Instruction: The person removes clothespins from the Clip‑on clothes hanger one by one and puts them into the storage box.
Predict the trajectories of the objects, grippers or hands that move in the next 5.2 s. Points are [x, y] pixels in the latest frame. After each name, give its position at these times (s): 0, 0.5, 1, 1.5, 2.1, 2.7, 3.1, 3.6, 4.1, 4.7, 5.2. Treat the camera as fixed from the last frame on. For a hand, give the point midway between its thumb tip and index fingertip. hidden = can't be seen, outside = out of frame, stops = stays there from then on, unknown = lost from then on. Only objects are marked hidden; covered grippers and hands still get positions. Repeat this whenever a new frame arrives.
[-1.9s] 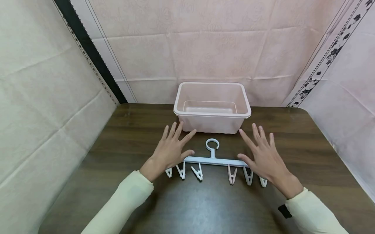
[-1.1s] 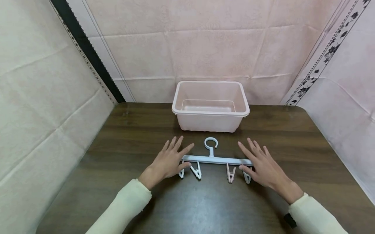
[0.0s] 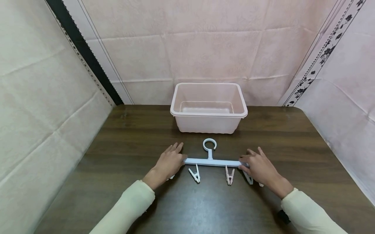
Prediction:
light blue clip-on clothes hanger: [210, 162] [212, 159] [213, 154] [212, 148] [211, 144] [207, 140] stops
white clothespin: [261, 184] [262, 184] hidden hidden hidden [267, 147] [266, 145] [270, 143] [272, 143] [274, 144] [274, 145]
pale blue clothespin: [249, 179] [253, 178] [250, 170] [253, 162] [253, 158] [251, 148] stops
pink clothespin: [230, 177] [231, 176] [229, 166] [231, 159] [230, 155] [227, 149] [226, 148] [226, 148] [228, 149] stops
left hand: [184, 160] [185, 159] [185, 154] [184, 148] [186, 146] [182, 143] stops
right hand: [238, 164] [241, 162] [242, 156] [244, 148] [244, 142] [266, 135] [264, 139] [266, 142] [268, 142] stops

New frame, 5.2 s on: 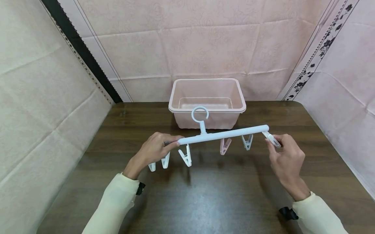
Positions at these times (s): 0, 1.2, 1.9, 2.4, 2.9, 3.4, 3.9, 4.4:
white clothespin: [272, 140] [269, 138] [261, 131] [251, 115] [237, 98] [229, 97] [226, 101] hidden
pale blue clothespin: [247, 142] [245, 139] [243, 142] [242, 143] [242, 145] [240, 148] stops
pink clothespin: [224, 147] [222, 144] [222, 146] [221, 146] [221, 147] [219, 150] [217, 152] [218, 153]
right hand: [269, 139] [268, 139] [259, 130] [249, 114] [235, 97] [228, 98] [225, 101] [225, 103]

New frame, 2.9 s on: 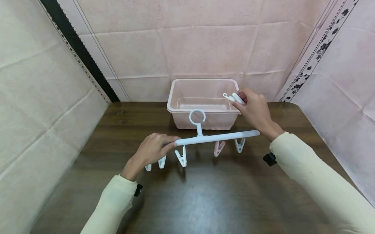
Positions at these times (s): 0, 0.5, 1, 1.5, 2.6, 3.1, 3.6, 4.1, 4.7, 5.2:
white clothespin: [236, 99] [228, 98] [225, 101] hidden hidden hidden hidden hidden hidden hidden
pale blue clothespin: [240, 146] [238, 149] [236, 150] [237, 151] [240, 148] [238, 145] [236, 144] [236, 142] [242, 143] [247, 143]
right hand: [234, 98] [226, 98] [223, 101] [223, 104] [237, 99] [254, 128] [247, 139] [236, 141] [239, 144] [244, 144]

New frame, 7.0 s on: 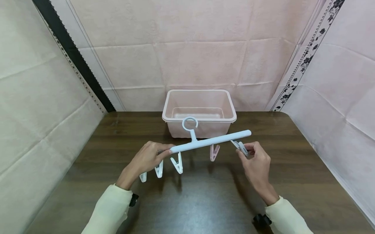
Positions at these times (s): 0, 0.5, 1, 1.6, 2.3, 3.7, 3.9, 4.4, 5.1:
light blue clip-on clothes hanger: [195, 144] [194, 143] [193, 143] [193, 144] [192, 145] [185, 143] [185, 144] [185, 143] [188, 141]
pale blue clothespin: [241, 148] [241, 148] [238, 149] [237, 146] [234, 133] [218, 109] [218, 109] hidden hidden
pink clothespin: [214, 153] [213, 151] [212, 151] [212, 153] [210, 154] [201, 151] [201, 151] [201, 151] [205, 149]
left hand: [172, 150] [171, 149] [171, 149] [171, 150] [169, 151] [163, 146] [162, 147] [163, 146] [166, 144]
right hand: [239, 148] [240, 148] [237, 150] [236, 145] [232, 132] [216, 110] [216, 110] [219, 107] [227, 115]

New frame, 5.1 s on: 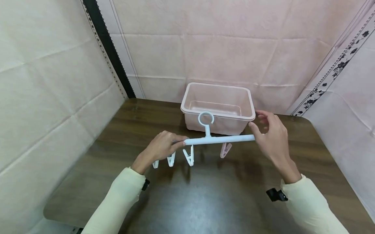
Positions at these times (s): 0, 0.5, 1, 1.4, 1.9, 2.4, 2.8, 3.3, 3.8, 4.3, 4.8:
pink clothespin: [225, 150] [225, 149] [227, 148] [228, 147] [229, 147] [231, 148] [237, 147] [238, 147] stops
right hand: [253, 117] [250, 130] [236, 147] [230, 150] [228, 149] [230, 149] [235, 148] [237, 147] [239, 146] stops

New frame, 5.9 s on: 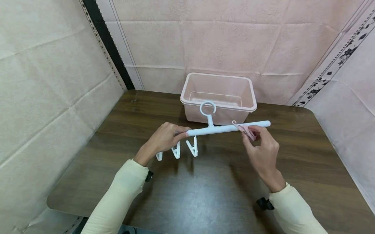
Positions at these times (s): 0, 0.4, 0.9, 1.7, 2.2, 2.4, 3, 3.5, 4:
light blue clip-on clothes hanger: [212, 130] [210, 130] [207, 130] [204, 132] [205, 133] [206, 132] [209, 132] [210, 133] [213, 135]
pink clothespin: [246, 131] [249, 115] [247, 101] [238, 99] hidden hidden hidden hidden hidden
right hand: [246, 129] [250, 114] [246, 98] [233, 99] [236, 99] [236, 98] [238, 108] [234, 121] [232, 130]

